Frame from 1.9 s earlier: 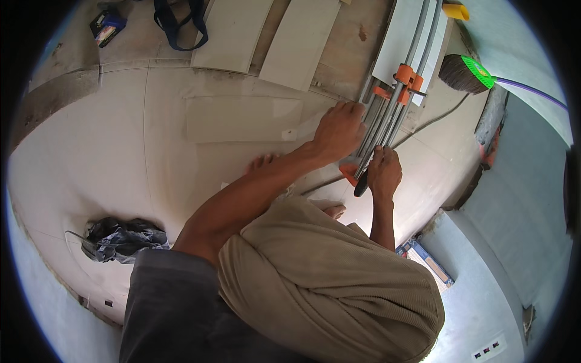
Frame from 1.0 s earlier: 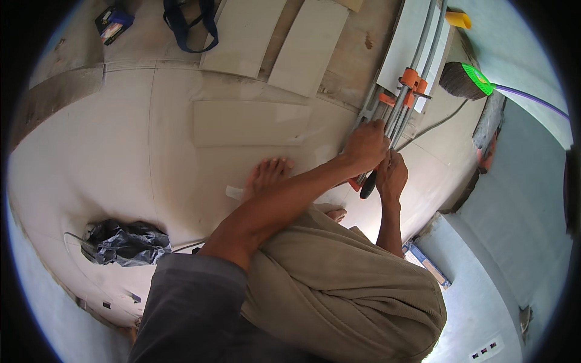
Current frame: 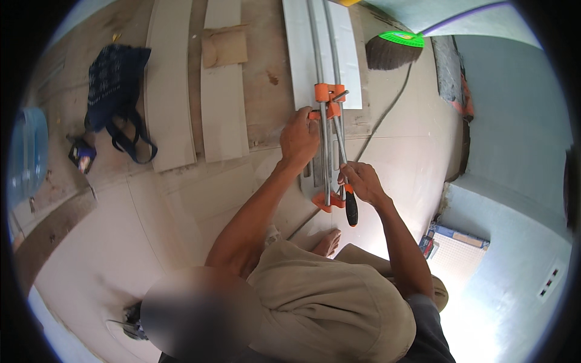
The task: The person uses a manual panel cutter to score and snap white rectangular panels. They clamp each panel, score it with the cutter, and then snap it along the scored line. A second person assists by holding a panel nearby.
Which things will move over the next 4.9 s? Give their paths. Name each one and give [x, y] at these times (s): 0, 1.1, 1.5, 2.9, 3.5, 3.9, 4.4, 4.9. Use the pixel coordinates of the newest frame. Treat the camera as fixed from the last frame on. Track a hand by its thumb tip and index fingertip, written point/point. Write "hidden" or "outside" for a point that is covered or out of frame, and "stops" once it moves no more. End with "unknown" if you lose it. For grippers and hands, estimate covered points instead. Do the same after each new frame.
left hand: [312, 121]/[310, 112] [305, 101]/[305, 96] [304, 105]/[304, 99] [307, 118]/[311, 109] [303, 117]/[308, 109] [307, 128]/[307, 122] [309, 127]/[307, 123] [332, 90]/[327, 88]
right hand: [344, 165]/[343, 179] [357, 185]/[356, 167] [357, 185]/[354, 156] [358, 184]/[356, 154] [332, 191]/[336, 163] [341, 189]/[345, 165] [341, 185]/[337, 188] [348, 184]/[345, 189]

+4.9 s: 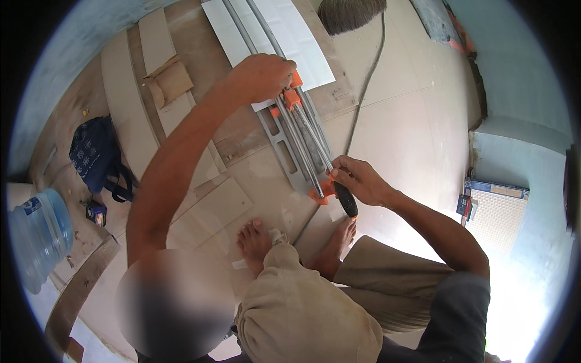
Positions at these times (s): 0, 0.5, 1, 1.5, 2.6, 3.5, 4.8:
tile cutter lever with orange sliding carriage: [311, 134] [316, 135] [318, 132] [316, 130] [326, 129] [329, 124] [323, 132]
left hand: [284, 76]/[278, 77] [285, 72]/[273, 73] [290, 69]/[281, 73] [264, 96]/[265, 99] [292, 127]/[293, 121] [310, 130]/[297, 121] [292, 125]/[293, 120]
right hand: [334, 171]/[336, 175] [341, 166]/[338, 174] [343, 161]/[342, 172] [344, 162]/[339, 172] [342, 170]/[340, 167] [338, 171]/[340, 158] [335, 181]/[346, 179]

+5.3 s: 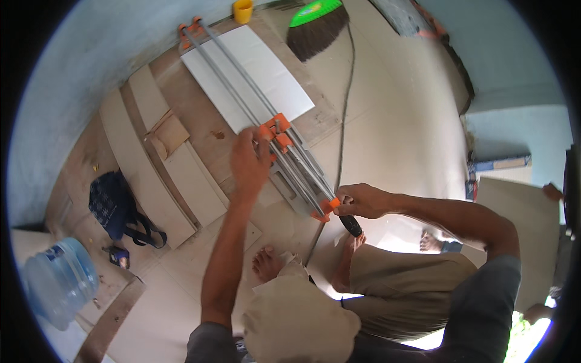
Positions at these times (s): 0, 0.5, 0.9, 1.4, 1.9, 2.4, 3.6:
tile cutter lever with orange sliding carriage: [307, 172] [298, 172] [291, 169] [289, 172] [302, 169] [283, 178] [306, 169]
left hand: [264, 137]/[261, 135] [261, 121]/[252, 123] [253, 117]/[246, 121] [252, 125]/[242, 125] [256, 127]/[246, 153] [275, 150]/[282, 161] [295, 150]/[304, 159]
right hand: [336, 211]/[345, 206] [323, 213]/[322, 209] [320, 210]/[319, 210] [322, 211]/[317, 211] [321, 213]/[318, 212] [324, 195]/[319, 201] [274, 121]/[283, 119]

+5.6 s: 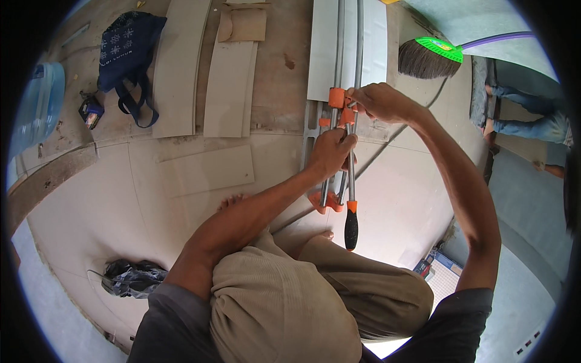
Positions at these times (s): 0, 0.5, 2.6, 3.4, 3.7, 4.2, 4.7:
tile cutter lever with orange sliding carriage: [350, 156] [350, 158] [337, 155] [334, 153] [335, 155] [351, 165] [345, 165]
left hand: [355, 137]/[351, 151] [354, 137]/[350, 150] [329, 81]/[330, 78] [329, 77]/[322, 67] [331, 77]/[323, 72] [335, 79]/[319, 71] [310, 118]/[298, 110]
right hand: [352, 95]/[364, 110] [361, 101]/[364, 102] [338, 203]/[329, 219] [347, 212]/[332, 219] [350, 209]/[334, 221] [338, 204]/[322, 220] [338, 214]/[319, 209]

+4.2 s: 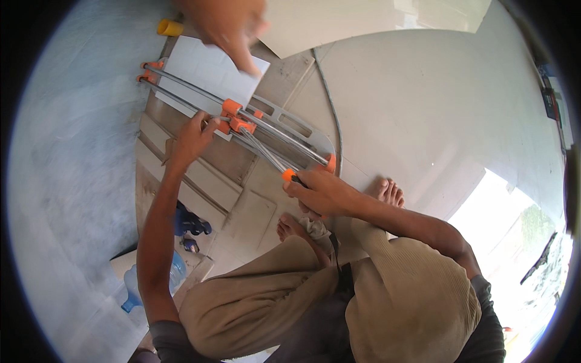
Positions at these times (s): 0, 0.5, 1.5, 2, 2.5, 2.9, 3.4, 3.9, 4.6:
tile cutter lever with orange sliding carriage: [263, 151] [268, 151] [274, 139] [278, 137] [276, 137] [273, 138] [278, 133] [279, 132] [272, 139]
left hand: [215, 118]/[211, 125] [236, 151]/[233, 153] [282, 141]/[294, 140] [255, 143]/[263, 142] [236, 108]/[236, 110] [231, 106]/[227, 114] [239, 102]/[235, 104] [237, 100]/[236, 99] [227, 110]/[219, 114]
right hand: [288, 184]/[307, 201] [303, 188]/[305, 192] [313, 176]/[315, 181] [319, 170]/[321, 179] [315, 173]/[318, 176] [313, 171]/[318, 176] [317, 164]/[326, 172] [320, 165]/[328, 172] [312, 171]/[316, 175]

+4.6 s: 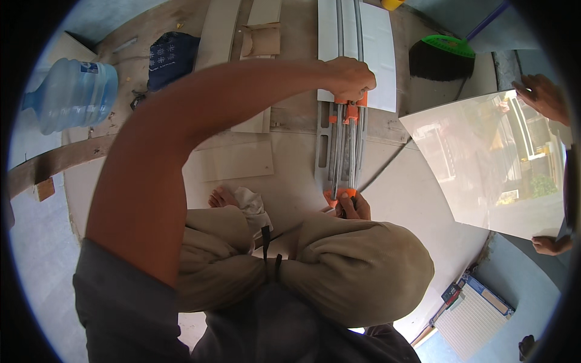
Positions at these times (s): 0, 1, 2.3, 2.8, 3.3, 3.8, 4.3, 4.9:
tile cutter lever with orange sliding carriage: [352, 148] [368, 144] [357, 145] [361, 144] [365, 142] [361, 137] [355, 141] [352, 144]
left hand: [354, 91]/[351, 86] [384, 121]/[378, 105] [370, 79]/[374, 79] [365, 78]/[364, 81] [366, 74]/[367, 75] [368, 74]/[368, 78] [366, 90]/[363, 90] [355, 95]/[355, 92]
right hand: [344, 194]/[337, 194] [359, 198]/[355, 209] [354, 188]/[348, 203] [361, 183]/[354, 201] [367, 178]/[363, 198] [362, 178]/[356, 196] [350, 185]/[345, 198] [343, 187]/[344, 198]

